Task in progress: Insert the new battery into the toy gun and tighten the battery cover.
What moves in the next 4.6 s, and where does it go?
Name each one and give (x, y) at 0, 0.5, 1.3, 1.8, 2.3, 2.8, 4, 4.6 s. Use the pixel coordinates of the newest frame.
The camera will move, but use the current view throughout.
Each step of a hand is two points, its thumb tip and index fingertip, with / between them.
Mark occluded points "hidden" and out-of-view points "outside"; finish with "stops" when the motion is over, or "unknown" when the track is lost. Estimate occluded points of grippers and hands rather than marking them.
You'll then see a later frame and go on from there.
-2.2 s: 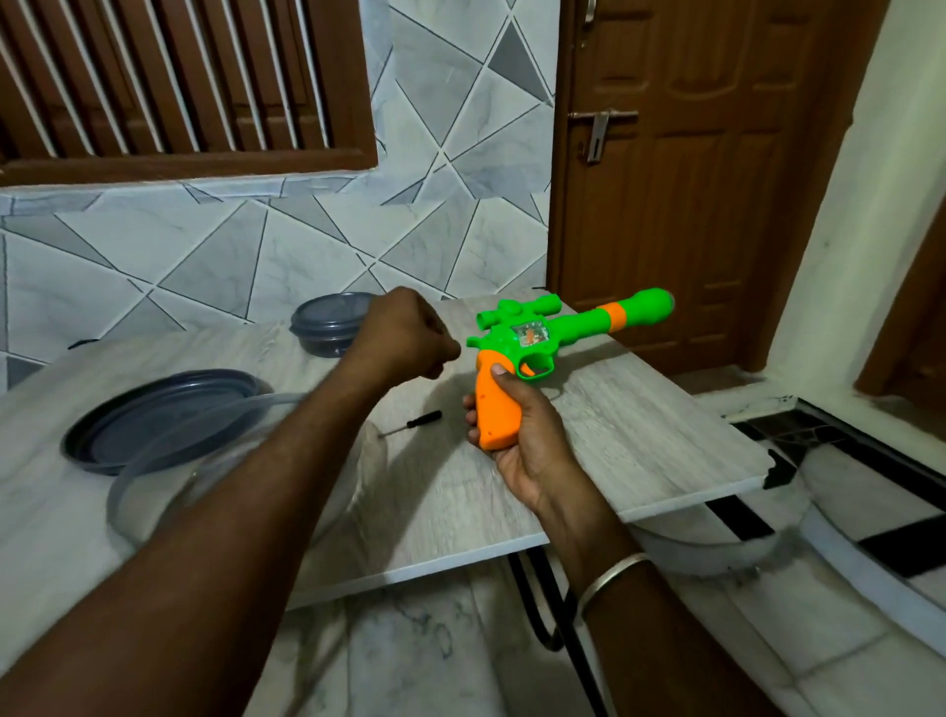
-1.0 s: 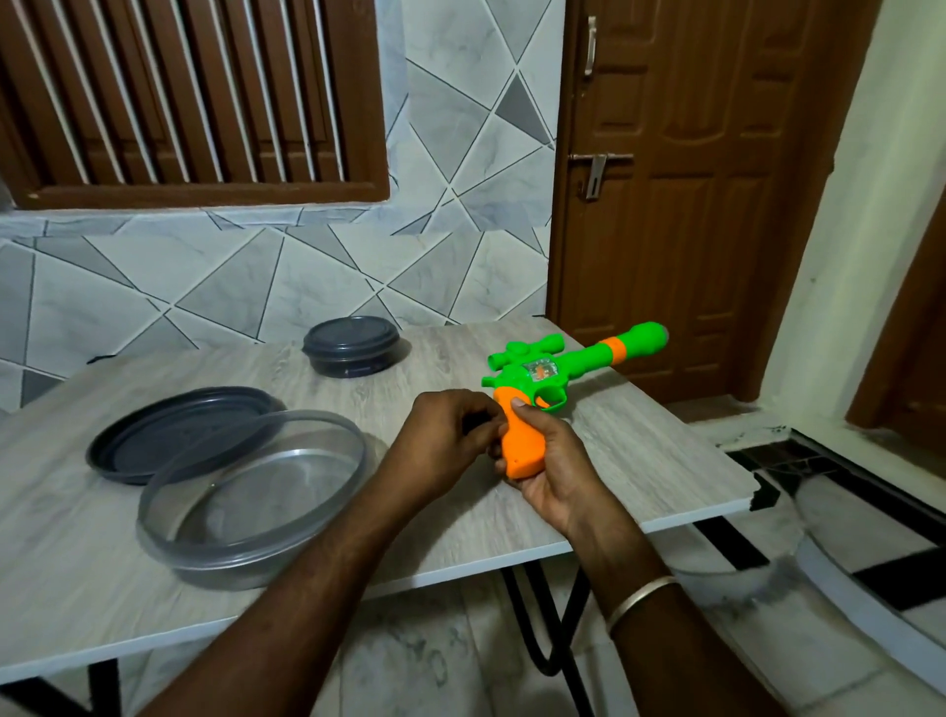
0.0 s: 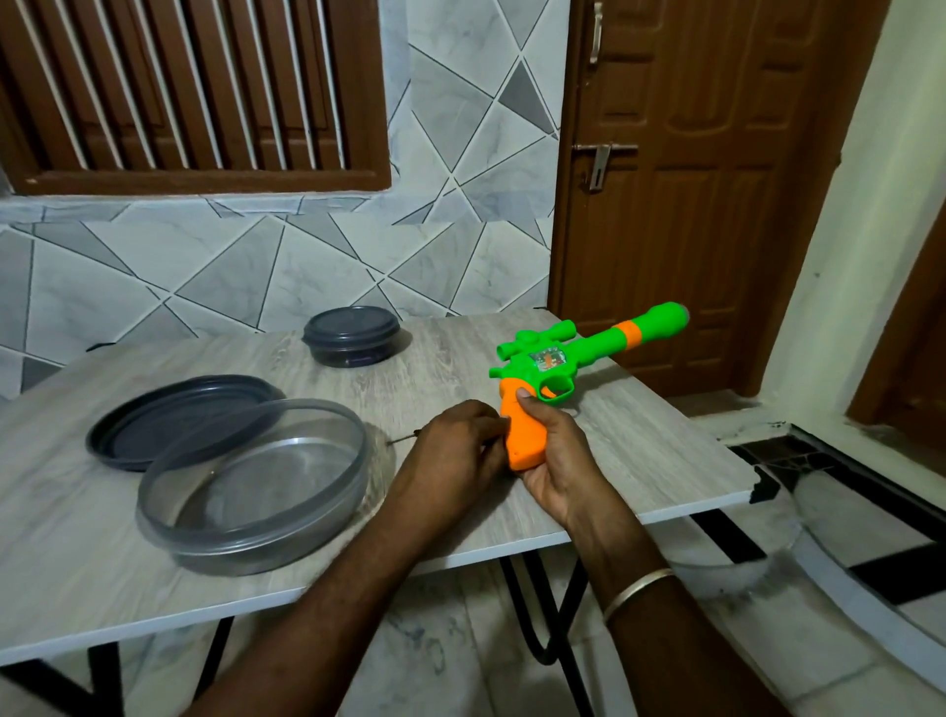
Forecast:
small black screwdriver: (411, 435) hidden hidden (470, 371) (470, 386) (478, 388) (496, 381) (453, 380)
left hand: (512, 433)/(513, 435) (484, 417)/(504, 406) (437, 422)/(430, 418) (469, 378)/(466, 354) (475, 384)/(460, 379) (490, 385)/(472, 380) (506, 388)/(513, 356) (463, 367)/(456, 373)
right hand: (515, 394)/(505, 396) (504, 411)/(499, 408) (520, 392)/(501, 399) (523, 388)/(499, 398) (518, 391)/(495, 394) (518, 391)/(496, 391) (515, 391)/(501, 386) (504, 406)/(496, 396)

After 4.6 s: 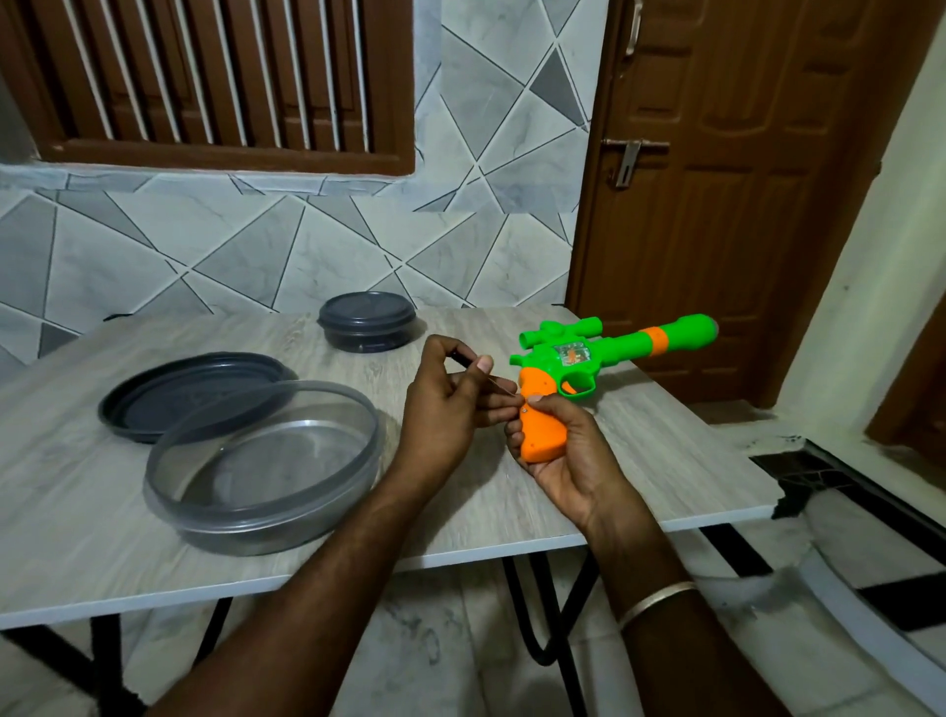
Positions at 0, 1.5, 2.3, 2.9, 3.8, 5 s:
small black screwdriver: (475, 370) (497, 371) (502, 372) (516, 372) (519, 382) hidden
left hand: (483, 358)/(475, 364) (509, 367)/(495, 368) (516, 371)/(501, 369) (529, 372)/(531, 350) (526, 360)/(532, 333) (537, 359)/(538, 342)

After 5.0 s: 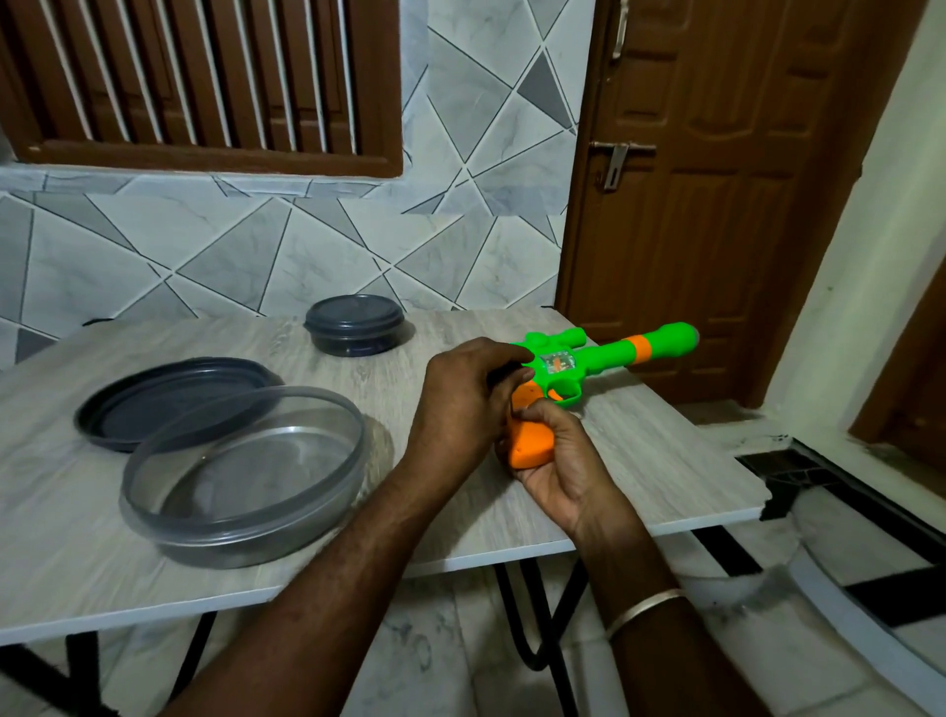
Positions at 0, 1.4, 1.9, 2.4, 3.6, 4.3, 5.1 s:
left hand: (525, 363)/(526, 345) (518, 365)/(527, 338) (516, 366)/(531, 340) (518, 368)/(527, 347) (520, 370)/(519, 359) (506, 377)/(511, 363) (447, 387)/(464, 384)

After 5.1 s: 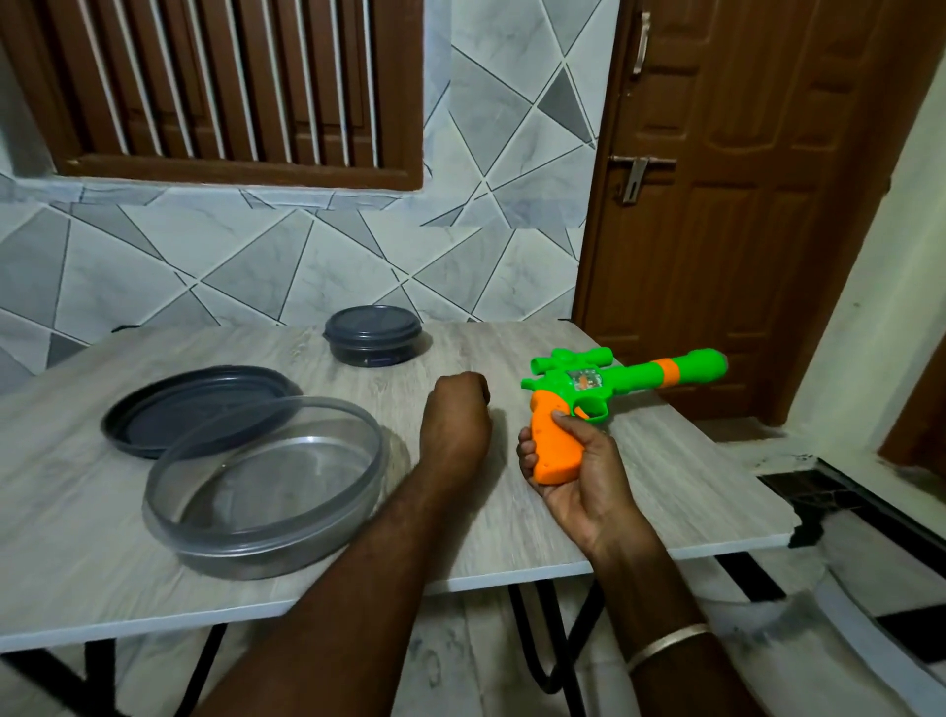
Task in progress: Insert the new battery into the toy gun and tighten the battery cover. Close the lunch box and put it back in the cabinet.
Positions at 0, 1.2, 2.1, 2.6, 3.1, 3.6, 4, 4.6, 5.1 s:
green and orange toy gun: (590, 386) (576, 367) (608, 397) (609, 403) (607, 400) (596, 402) stops
large round lunch box base: (266, 486) (266, 486) (266, 486) (266, 486) (266, 486) (266, 486) (266, 486) (284, 480) (287, 464)
large grey lunch box lid: (201, 409) (201, 409) (201, 409) (201, 409) (201, 409) (201, 409) (201, 409) (204, 402) (177, 302)
left hand: (464, 401)/(482, 398) (512, 375)/(513, 345) (572, 403)/(567, 413) (572, 391)/(556, 404) (589, 398)/(563, 402) (543, 296)/(522, 295) (170, 323)/(199, 305) (179, 453)/(183, 455) (101, 307)/(110, 302)
right hand: (545, 414)/(524, 417) (589, 415)/(559, 424) (686, 392)/(694, 414) (695, 404)/(712, 426) (689, 401)/(703, 425) (614, 354)/(609, 355) (379, 318)/(363, 323) (353, 421)/(348, 406) (361, 409)/(353, 396)

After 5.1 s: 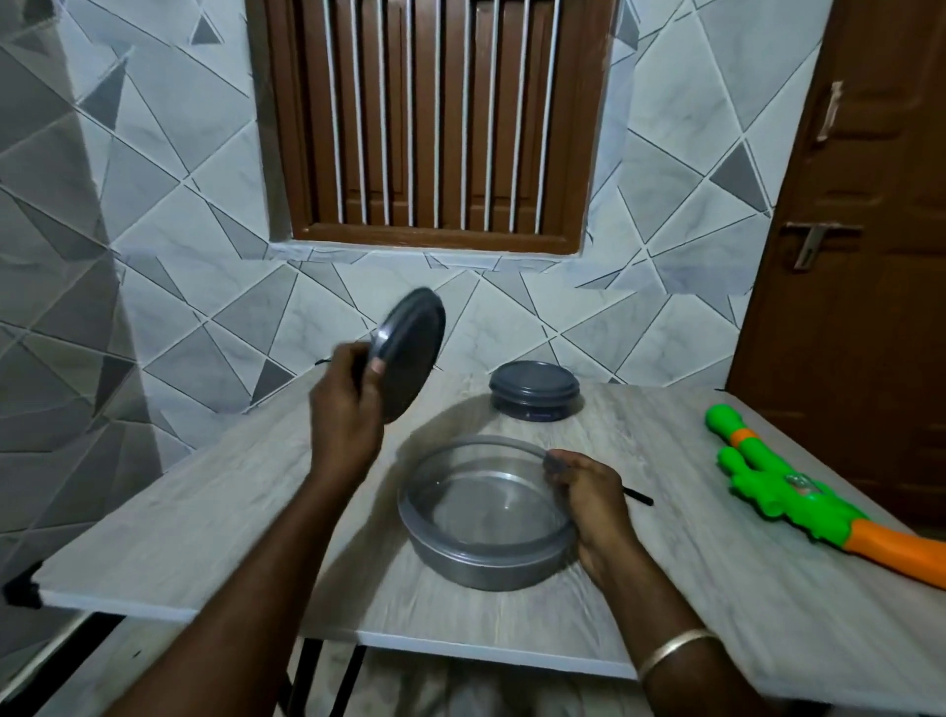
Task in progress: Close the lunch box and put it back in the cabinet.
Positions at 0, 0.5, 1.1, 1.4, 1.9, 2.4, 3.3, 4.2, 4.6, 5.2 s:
large round lunch box base: (489, 512) (490, 549) (491, 561) (492, 562) (492, 565) (494, 559) (511, 590) (511, 553) (532, 548) (595, 551)
large grey lunch box lid: (406, 355) (456, 445) (489, 474) (490, 474) (492, 480) (494, 461) (506, 480) (509, 468) (526, 457) (584, 456)
left hand: (376, 361)/(380, 356) (388, 430)/(400, 422) (441, 444)/(426, 457) (435, 453)/(436, 462) (439, 460)/(438, 463) (443, 443)/(437, 433) (467, 429)/(498, 459) (475, 435)/(488, 449) (487, 428)/(500, 439) (543, 429)/(542, 432)
right hand: (550, 468)/(541, 454) (585, 442)/(540, 458) (550, 462)/(541, 471) (555, 470)/(545, 478) (558, 472)/(561, 456) (558, 441)/(554, 435) (575, 441)/(566, 438) (643, 488)/(646, 469) (642, 488)/(621, 472) (655, 449)/(640, 456)

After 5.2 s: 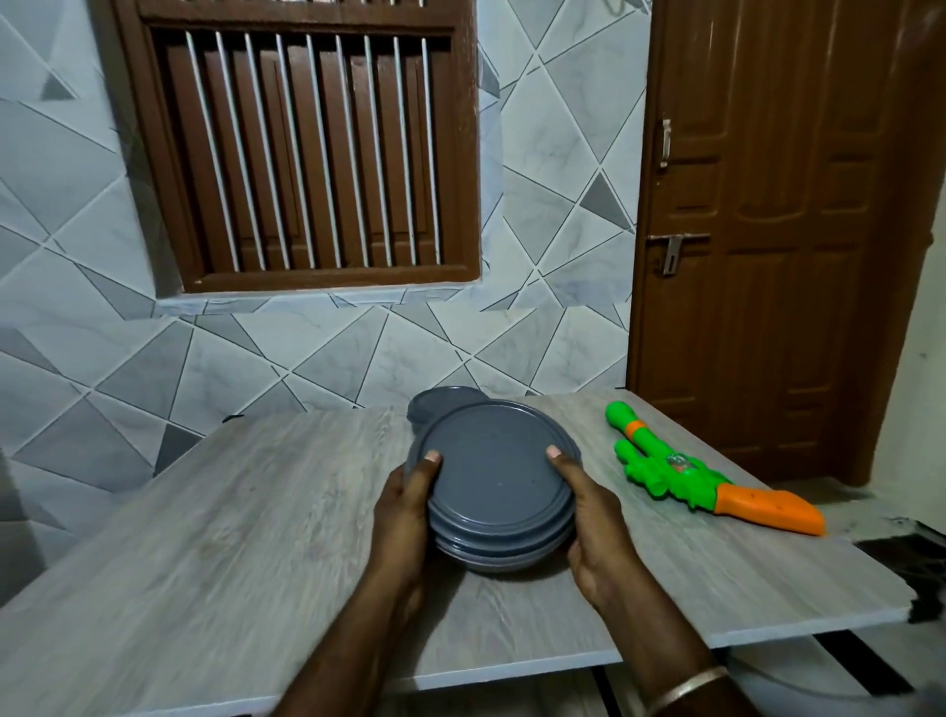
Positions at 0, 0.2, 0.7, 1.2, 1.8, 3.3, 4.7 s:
large round lunch box base: (500, 559) (525, 534) (502, 422) (514, 409) (486, 242) (643, 188) hidden
large grey lunch box lid: (495, 470) (524, 455) (502, 370) (515, 364) (492, 194) (553, 131) hidden
small grey lidded lunch box: (443, 404) (443, 404) (443, 404) (439, 389) (380, 182) (415, 33) hidden
left hand: (442, 453)/(446, 456) (470, 431)/(479, 440) (430, 383)/(420, 401) (433, 387)/(396, 407) (372, 208)/(340, 234) (337, 74)/(251, 61) unknown
right hand: (543, 454)/(535, 462) (570, 442)/(564, 448) (537, 360)/(537, 378) (548, 349)/(549, 370) (537, 164)/(535, 200) (578, 89)/(545, 125) unknown

